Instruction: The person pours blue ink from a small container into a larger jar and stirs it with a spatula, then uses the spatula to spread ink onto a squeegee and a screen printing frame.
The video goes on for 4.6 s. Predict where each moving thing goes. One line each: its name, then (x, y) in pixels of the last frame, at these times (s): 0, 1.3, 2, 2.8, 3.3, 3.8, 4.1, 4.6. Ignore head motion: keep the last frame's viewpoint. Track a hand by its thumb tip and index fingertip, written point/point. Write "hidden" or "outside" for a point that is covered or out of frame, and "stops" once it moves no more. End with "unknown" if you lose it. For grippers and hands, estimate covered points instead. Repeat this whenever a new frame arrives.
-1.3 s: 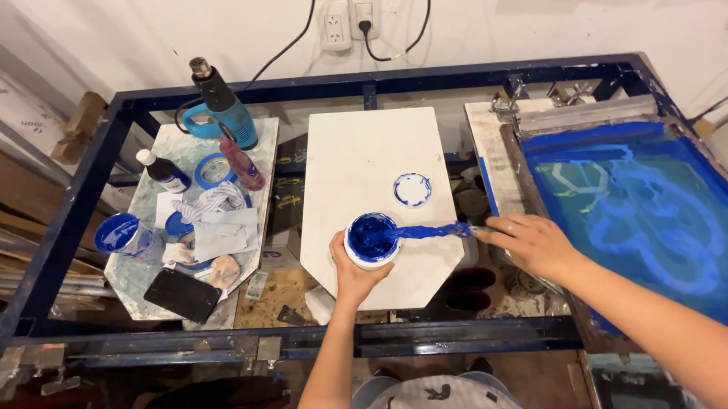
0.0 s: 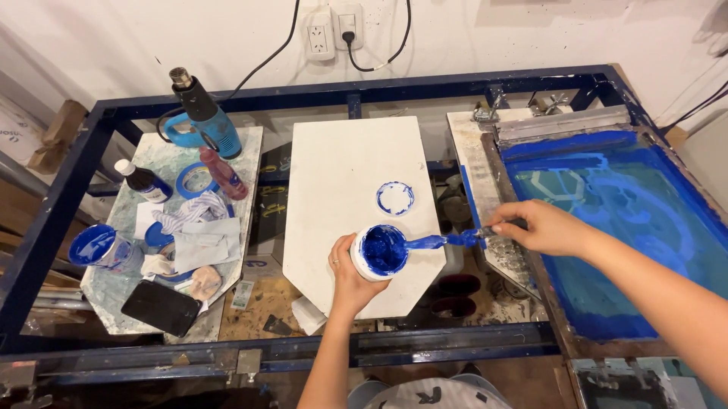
white jar of blue ink: (379, 252) (377, 250) (399, 259) (364, 249) (363, 250) (352, 248) stops
ink-covered spatula: (461, 239) (453, 245) (456, 269) (457, 257) (403, 248) (440, 267) (379, 235) (370, 225)
left hand: (391, 278)/(355, 238) (392, 275)/(351, 239) (409, 278)/(390, 247) (385, 272)/(337, 244) (386, 272)/(336, 242) (377, 271)/(326, 242) stops
right hand: (497, 229)/(494, 235) (489, 257)/(479, 253) (481, 277)/(478, 269) (504, 268)/(488, 267) (438, 259)/(433, 254) (474, 276)/(469, 272) (411, 251)/(407, 245) (394, 249)/(397, 240)

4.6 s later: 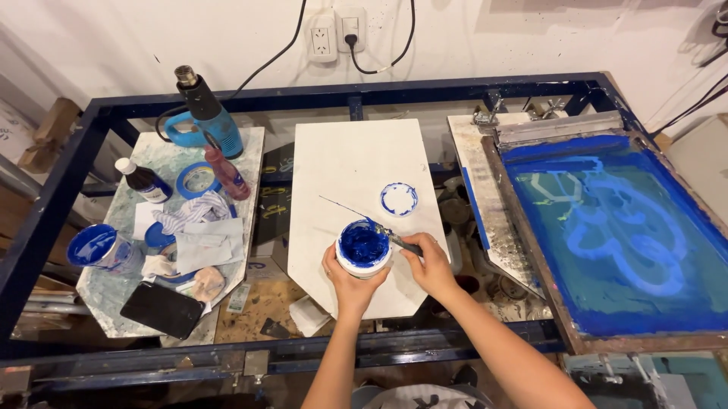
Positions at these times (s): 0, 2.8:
white jar of blue ink: (363, 249) (355, 262)
left hand: (389, 273)/(336, 242) (351, 306)/(304, 261)
right hand: (402, 250)/(404, 241) (582, 265)/(569, 262)

